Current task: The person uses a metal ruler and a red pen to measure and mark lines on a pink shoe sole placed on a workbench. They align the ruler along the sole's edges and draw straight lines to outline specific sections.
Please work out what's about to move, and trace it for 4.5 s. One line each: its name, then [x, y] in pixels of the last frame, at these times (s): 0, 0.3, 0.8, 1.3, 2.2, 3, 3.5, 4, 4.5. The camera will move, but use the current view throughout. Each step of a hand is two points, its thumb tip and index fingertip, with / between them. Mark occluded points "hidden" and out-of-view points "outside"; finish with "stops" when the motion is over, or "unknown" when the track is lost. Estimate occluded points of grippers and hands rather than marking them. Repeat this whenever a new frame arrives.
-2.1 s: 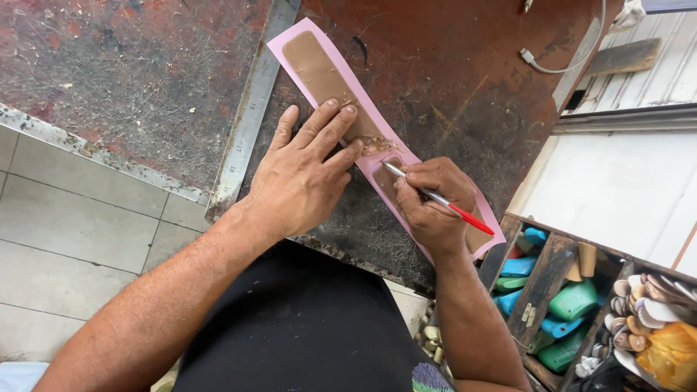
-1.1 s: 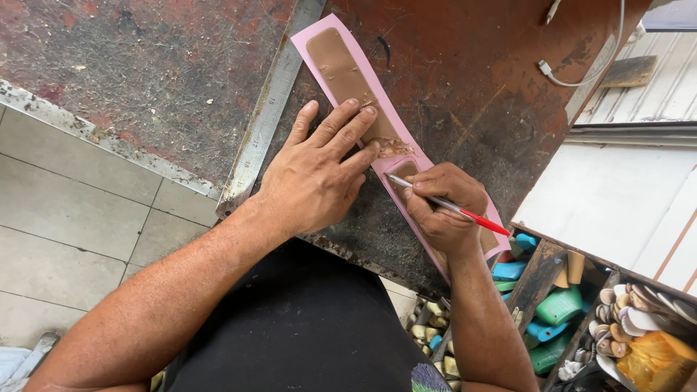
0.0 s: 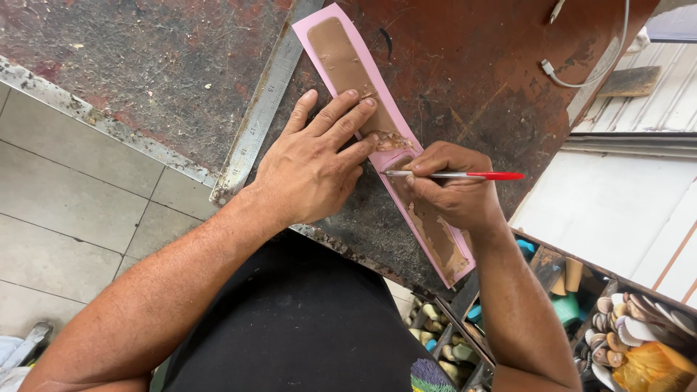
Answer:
red-capped pen: [453, 175] [454, 168] [454, 161] [574, 275] [446, 318] [433, 317] [421, 324] [409, 319] [474, 334]
metal ruler: [267, 93] [267, 93] [267, 93] [267, 93] [307, 23] [310, 29] [345, 35] [378, 51] [375, 26]
left hand: [360, 169]/[373, 141] [360, 170]/[374, 142] [361, 167]/[378, 141] [351, 170]/[373, 135] [251, 152]/[256, 94] [260, 156]/[278, 120] [310, 169]/[322, 119] [338, 174]/[352, 131] [324, 111]/[349, 78]
right hand: [403, 179]/[412, 176] [406, 179]/[413, 172] [409, 176]/[416, 175] [568, 226]/[550, 210] [414, 297]/[435, 298] [408, 294]/[425, 295] [397, 293]/[422, 301] [391, 291]/[407, 295] [462, 302]/[456, 290]

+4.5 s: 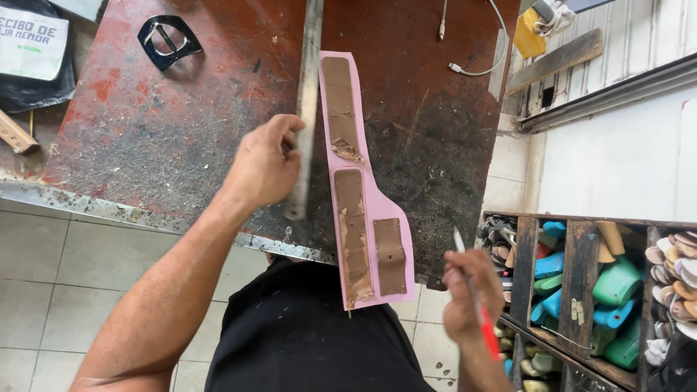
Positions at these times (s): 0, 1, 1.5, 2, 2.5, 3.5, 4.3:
red-capped pen: [476, 294] [401, 35] [397, 35] [399, 35] [404, 32] [409, 123] [409, 126]
metal ruler: [308, 87] [299, 45] stops
left hand: [290, 156]/[300, 127] [354, 138]/[344, 85] stops
right hand: [456, 270]/[447, 261] [365, 53]/[363, 51] [365, 57]/[361, 53] [366, 58]/[361, 54] [365, 56]/[365, 51] [373, 139]/[375, 142] [375, 140]/[375, 144]

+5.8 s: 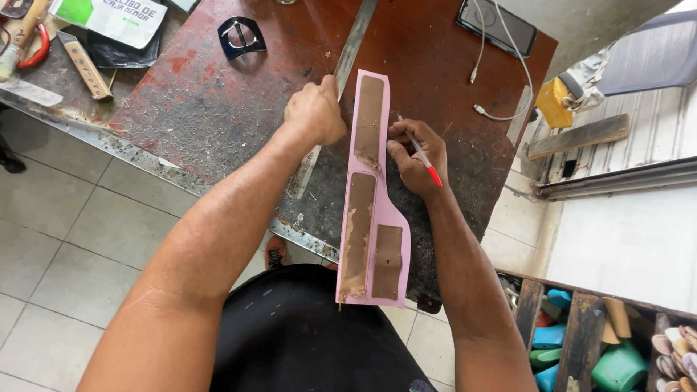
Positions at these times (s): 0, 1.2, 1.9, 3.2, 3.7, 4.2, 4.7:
pink sheet with brown strips: [366, 180] [365, 176] [360, 171] [426, 145] [403, 144] stops
red-capped pen: [420, 152] [401, 51] [363, 209] hidden [469, 211] [465, 217] [457, 191]
metal ruler: [345, 65] [343, 92] stops
left hand: [331, 119]/[330, 100] [353, 139]/[355, 102] [340, 117]/[347, 96] [373, 191]/[375, 152] [379, 189]/[385, 187] [378, 196]/[400, 163] [375, 195]/[400, 163]
right hand: [390, 140]/[395, 127] [369, 67]/[369, 68] [334, 203]/[358, 184] [689, 271]/[686, 260] [436, 200]/[432, 193] [432, 201]/[430, 201] [420, 176]/[422, 179]

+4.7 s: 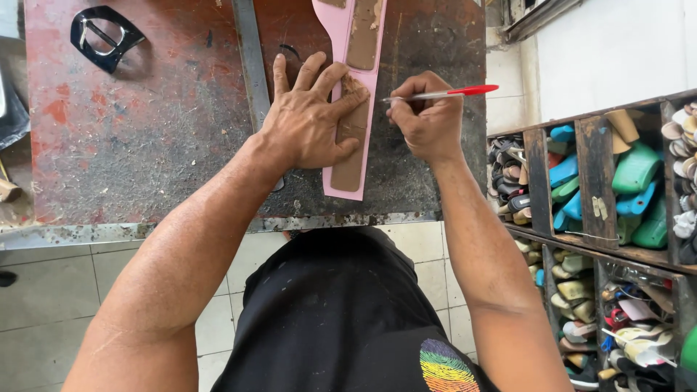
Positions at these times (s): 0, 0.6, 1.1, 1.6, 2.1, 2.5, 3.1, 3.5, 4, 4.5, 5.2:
red-capped pen: [441, 95] [431, 97] [429, 96] [428, 95] [433, 95] [425, 195] [419, 200] [419, 200] [438, 184] [429, 195] [353, 200]
metal ruler: [252, 60] [252, 60] [252, 60] [252, 60] [252, 60] [252, 60] [252, 60] [252, 60] [252, 60] [252, 60] [226, 34]
left hand: [356, 143]/[365, 92] [354, 143]/[365, 91] [355, 143]/[366, 91] [354, 144]/[364, 91] [354, 145]/[365, 88] [356, 173]/[366, 90] [356, 175]/[368, 91] [355, 175]/[367, 90] [357, 179]/[367, 90] [293, 124]/[269, 56] [262, 78]/[241, 46]
right hand: [393, 98]/[397, 100] [391, 98]/[392, 101] [392, 95]/[392, 99] [392, 95]/[392, 101] [393, 93]/[395, 98] [381, 189]/[384, 190] [378, 189]/[379, 195] [378, 190]/[378, 196] [394, 177]/[397, 183] [402, 177]/[392, 173] [325, 191]/[335, 179]

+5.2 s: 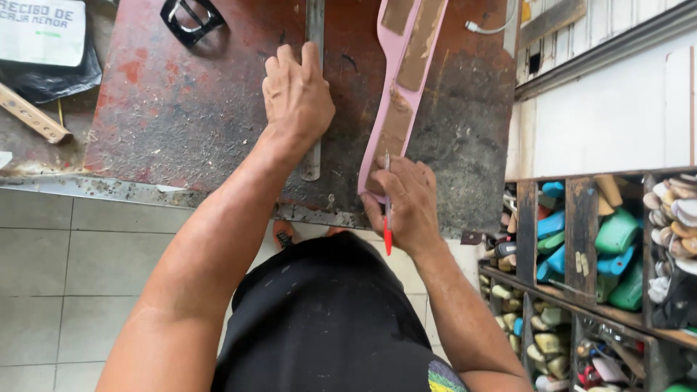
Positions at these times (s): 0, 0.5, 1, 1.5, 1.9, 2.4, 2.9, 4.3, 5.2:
pink sheet with brown strips: [405, 90] [407, 97] [397, 99] [400, 101] [398, 108] stops
red-capped pen: [388, 204] [391, 196] [416, 222] [427, 243] [390, 298] [405, 308] [411, 315] [415, 325] [412, 323]
metal ruler: [315, 38] [320, 67] [329, 57] [341, 82] [378, 126] [408, 162] [435, 189] [441, 196] [439, 189]
left hand: [319, 84]/[309, 53] [323, 70]/[290, 39] [313, 70]/[291, 25] [340, 86]/[311, 47] [382, 208]/[373, 179] [391, 190]/[386, 111] stops
right hand: [362, 192]/[376, 182] [370, 191]/[384, 174] [410, 207]/[403, 199] [408, 215]/[416, 216] [383, 276]/[394, 270] [398, 292]/[410, 284] [390, 298]/[410, 289] [401, 307]/[408, 299] [401, 306]/[405, 298]

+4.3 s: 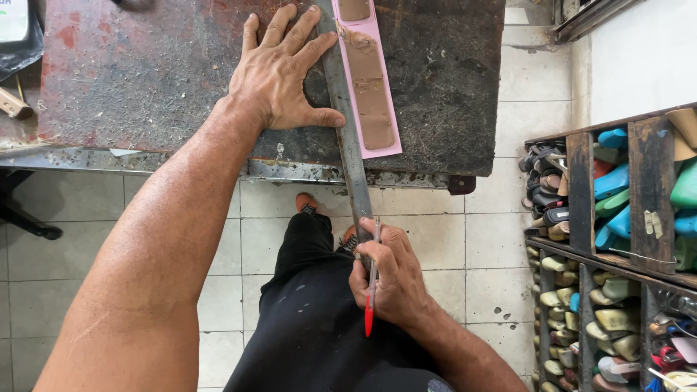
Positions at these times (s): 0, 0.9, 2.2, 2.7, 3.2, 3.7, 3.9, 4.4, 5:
red-capped pen: [372, 277] [372, 275] [389, 282] [399, 216] [391, 216] stops
right hand: [360, 258]/[361, 247] [363, 258]/[360, 247] [355, 258]/[372, 240] [370, 208]/[383, 202] [370, 203]/[376, 202] stops

